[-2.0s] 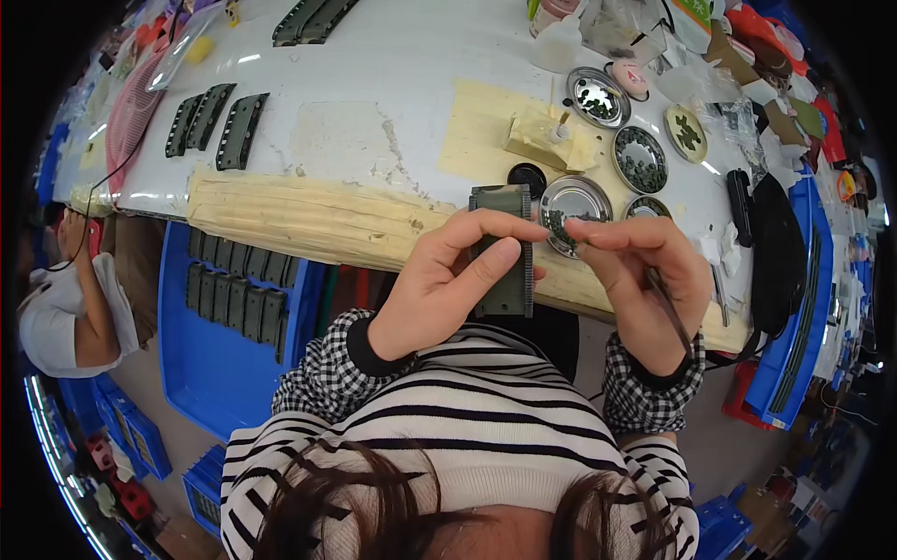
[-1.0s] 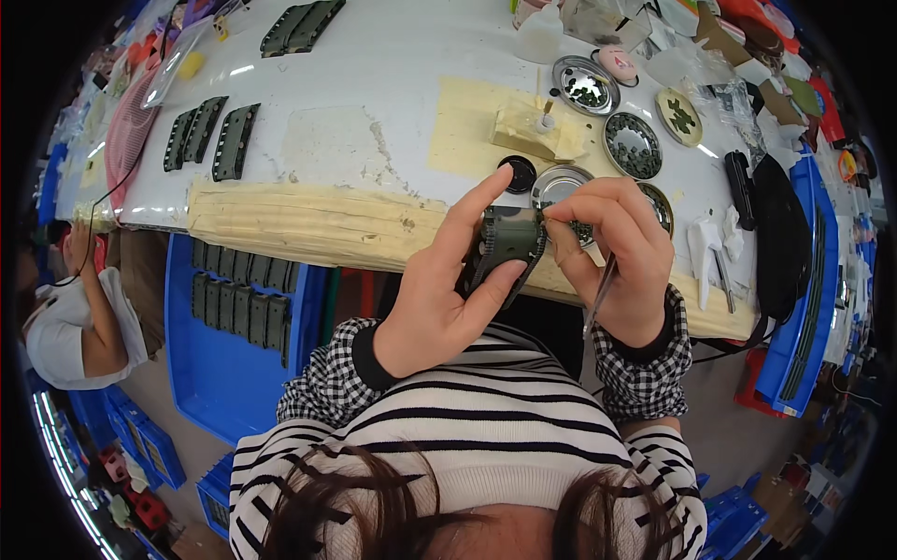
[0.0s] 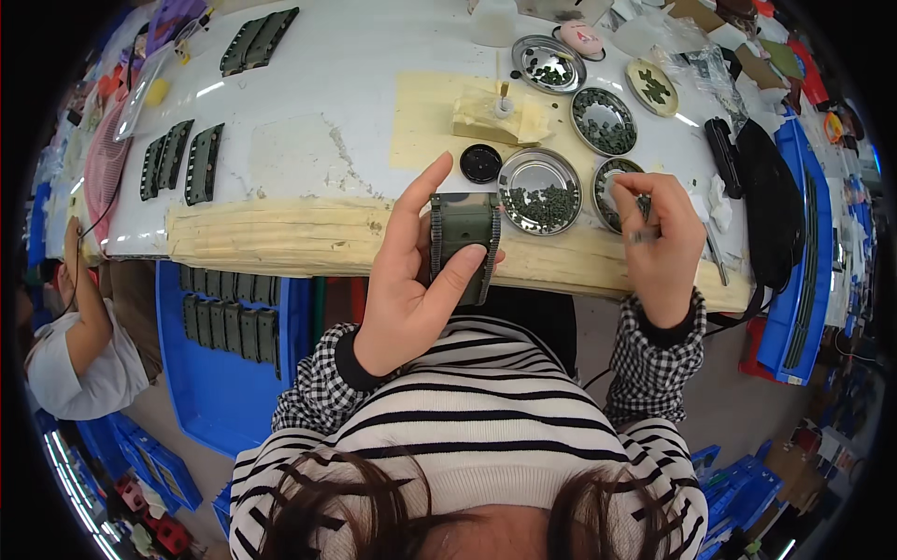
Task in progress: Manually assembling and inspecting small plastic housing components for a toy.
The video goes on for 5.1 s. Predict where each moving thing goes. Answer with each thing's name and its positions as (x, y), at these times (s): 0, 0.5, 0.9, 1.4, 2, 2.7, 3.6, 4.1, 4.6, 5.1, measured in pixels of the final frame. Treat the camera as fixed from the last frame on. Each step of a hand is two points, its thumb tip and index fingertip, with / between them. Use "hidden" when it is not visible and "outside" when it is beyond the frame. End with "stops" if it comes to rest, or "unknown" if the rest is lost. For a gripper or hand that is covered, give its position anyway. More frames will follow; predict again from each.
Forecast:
green toy tank hull: (464, 246) (457, 266) (483, 266) (466, 262) (456, 266) (453, 262) (423, 217) (425, 224) (398, 180) (411, 216)
metal tweezers: (643, 224) (628, 211) (532, 326) (552, 334) (528, 325) (521, 339) (640, 173) (631, 167) (587, 154) (597, 201)
thin glue applicator stick: (505, 92) (505, 92) (505, 92) (505, 92) (505, 92) (505, 92) (514, 114) (503, 125) (520, 92) (476, 154)
left hand: (476, 250)/(446, 158) (473, 252)/(469, 194) (504, 248)/(508, 261) (477, 239)/(495, 250) (475, 271)/(483, 188) (475, 264)/(479, 185) (411, 170)/(477, 152) (412, 173)/(478, 155) (421, 189)/(427, 128) (458, 233)/(464, 150)
right hand: (614, 194)/(621, 180) (624, 192)/(625, 182) (534, 263)/(531, 242) (513, 261)/(511, 241) (503, 239)/(498, 214) (498, 254)/(484, 215) (542, 106)/(532, 101) (533, 111)/(521, 111) (544, 95)/(548, 86) (498, 138)/(493, 133)

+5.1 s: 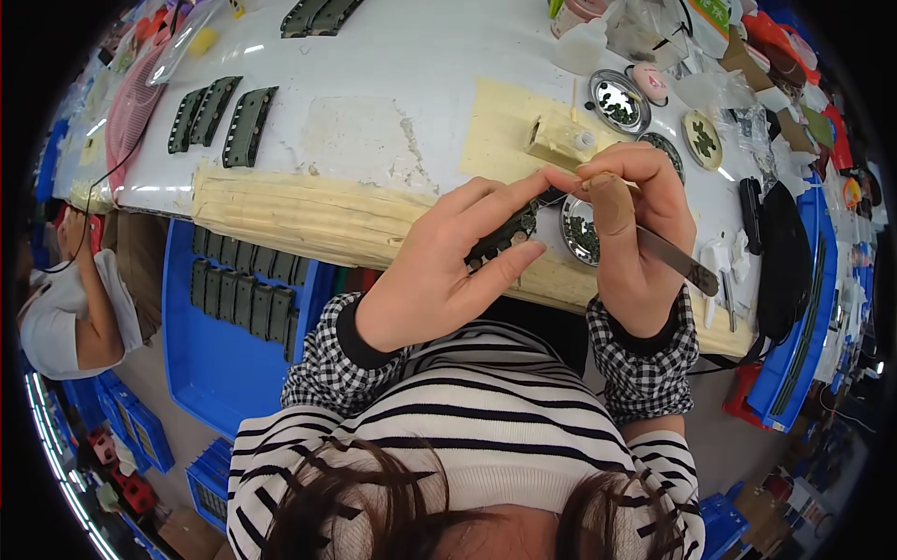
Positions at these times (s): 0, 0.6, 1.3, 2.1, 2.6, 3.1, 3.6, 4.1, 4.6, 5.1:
green toy tank hull: (505, 235) (517, 225) (402, 176) (283, 127) stops
green toy tank hull: (336, 15) (336, 15) (336, 15) (336, 15) (369, 56) (456, 211) (519, 246) (514, 249) stops
metal tweezers: (666, 253) (671, 190) (687, 240) (721, 303) (673, 276) (666, 244) (670, 255) (591, 351) (577, 348) (575, 347)
thin glue applicator stick: (572, 189) (611, 134) (593, 128) stops
left hand: (523, 253)/(542, 174) (515, 238)/(531, 173) (437, 172)/(418, 120) (347, 21)/(318, 13) (381, 26)/(376, 29) (436, 161)/(453, 127) (530, 221)/(535, 253) (518, 195)/(528, 235) (524, 206)/(528, 239) (529, 204)/(540, 232)
right hand: (592, 177)/(584, 170) (637, 133)/(639, 124) (657, 180)/(655, 160) (765, 318)/(677, 223) (648, 251)/(653, 225) (631, 224)/(627, 220) (657, 232)/(605, 235) (554, 298)/(547, 275) (547, 297)/(541, 272) (547, 298)/(542, 270)

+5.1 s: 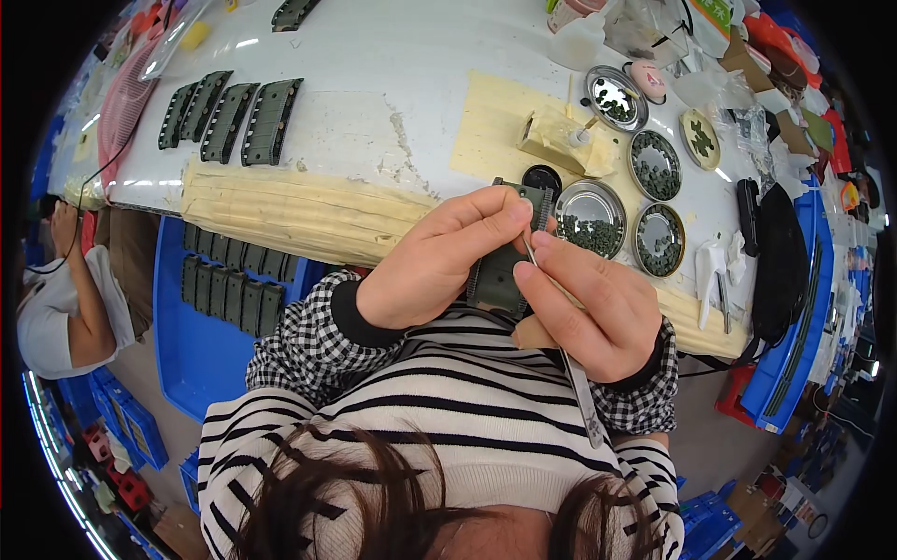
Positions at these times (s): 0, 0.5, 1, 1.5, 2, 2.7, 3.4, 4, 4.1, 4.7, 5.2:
green toy tank hull: (506, 252) (505, 249) (446, 200) (439, 190) (434, 195) (455, 199) (456, 203) (464, 205) (465, 204) (473, 209) (450, 200)
metal tweezers: (566, 350) (568, 349) (624, 224) (618, 217) (655, 251) (620, 282) (608, 295) (604, 320) (603, 320) (601, 330) (675, 305)
left hand: (521, 202)/(532, 232) (517, 209)/(532, 235) (456, 195)/(467, 139) (439, 180)/(456, 141) (432, 180)/(445, 142) (456, 183)/(463, 152) (458, 187)/(464, 155) (457, 191)/(469, 150) (461, 189)/(466, 150) (468, 196)/(466, 152) (442, 183)/(447, 142)
right hand: (538, 299)/(533, 270) (537, 301)/(535, 269) (581, 194)/(572, 188) (575, 190)/(569, 187) (623, 211)/(598, 202) (568, 255)/(547, 233) (555, 259)/(538, 239) (540, 301)/(545, 253) (540, 305)/(545, 252) (556, 296)/(556, 251) (670, 306)/(632, 243)

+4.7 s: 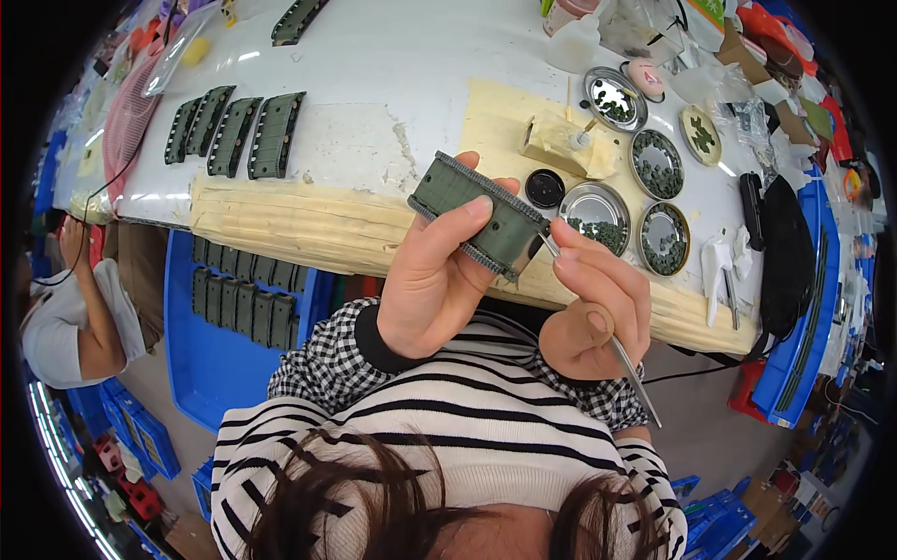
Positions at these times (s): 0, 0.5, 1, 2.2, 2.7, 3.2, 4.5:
green toy tank hull: (478, 216) (455, 208) (390, 207) (408, 218) (469, 233) (518, 250) (520, 248)
metal tweezers: (607, 330) (680, 304) (519, 476) (657, 327) (645, 248) (663, 257) (572, 359)
left hand: (472, 203)/(470, 159) (446, 191)/(450, 150) (380, 201)/(397, 144) (408, 219)/(407, 165) (463, 225)/(476, 183) (524, 229)/(532, 262) (512, 223)/(539, 242)
right hand: (561, 299)/(560, 255) (674, 305)/(635, 243) outside (636, 307)/(583, 260) (598, 228)/(597, 221) (630, 240)/(583, 241) (545, 306)/(541, 270)

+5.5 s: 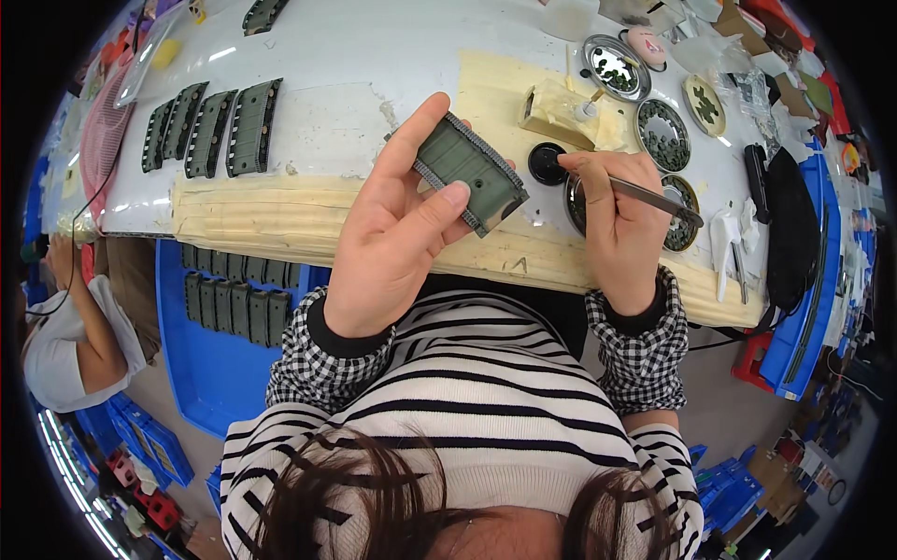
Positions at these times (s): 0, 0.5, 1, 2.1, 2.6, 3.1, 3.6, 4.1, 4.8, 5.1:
green toy tank hull: (464, 169) (464, 163) (485, 167) (488, 172) (494, 175) (474, 154) (444, 96) (480, 116) (495, 287) (481, 244)
metal tweezers: (635, 192) (671, 246) (627, 269) (614, 301) (615, 318) (675, 283) (648, 290) (658, 284) (723, 284) (687, 144)
left hand: (457, 185)/(445, 105) (448, 169)/(445, 102) (470, 171)/(464, 105) (473, 179)/(462, 108) (478, 183)/(466, 104) (425, 137)/(426, 72) (375, 65)/(453, 73) (406, 82)/(478, 77) (444, 329)/(549, 237) (473, 322)/(511, 217)
right hand: (581, 166)/(572, 159) (604, 198)/(583, 185) (559, 240)/(539, 217) (537, 265)/(533, 231) (535, 280)/(534, 240) (708, 324)/(626, 217) (659, 306)/(601, 222) (600, 250)/(613, 221) (691, 237)/(667, 218) (679, 143)/(685, 132)

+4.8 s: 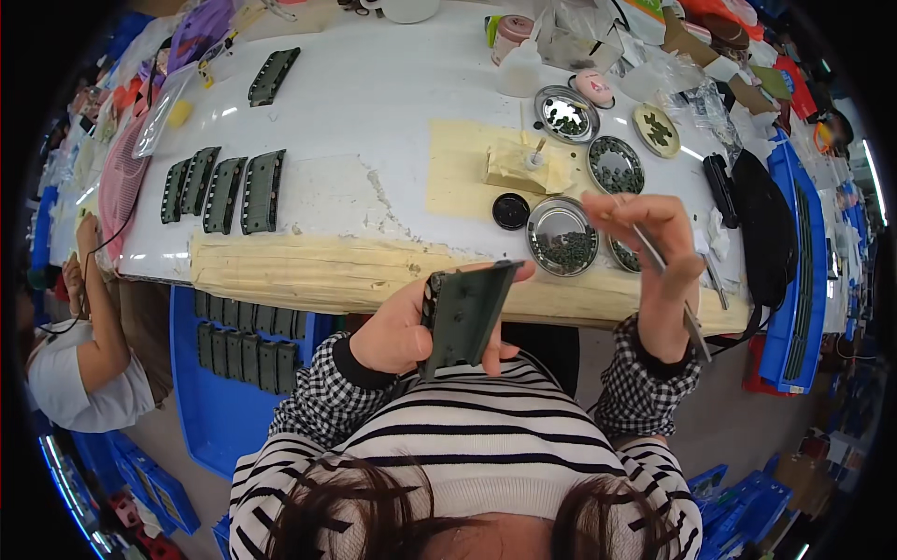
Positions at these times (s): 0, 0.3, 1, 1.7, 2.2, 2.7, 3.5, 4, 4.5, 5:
green toy tank hull: (467, 315) (455, 282) (450, 271) (478, 281) (469, 276) (481, 281) (468, 281) (470, 286) (503, 283) (498, 284)
metal tweezers: (670, 284) (645, 171) (659, 157) (576, 335) (574, 322) (542, 334) (658, 252) (635, 241) (599, 319) (582, 330)
left hand: (423, 347)/(515, 273) (450, 345)/(482, 259) (457, 267)/(452, 201) (472, 272)/(496, 281) (473, 289)/(436, 195) (477, 295)/(461, 207) (478, 286)/(463, 215) (477, 290)/(442, 203) (524, 292)/(535, 288) (505, 280)/(510, 295)
right hand: (628, 248)/(612, 238) (636, 172)/(642, 161) (655, 159)/(654, 146) (500, 292)/(503, 273) (537, 254)/(542, 236) (537, 258)/(529, 235) (653, 247)/(652, 233) (644, 240)/(645, 224) (570, 279)/(575, 267) (527, 286)/(526, 277)

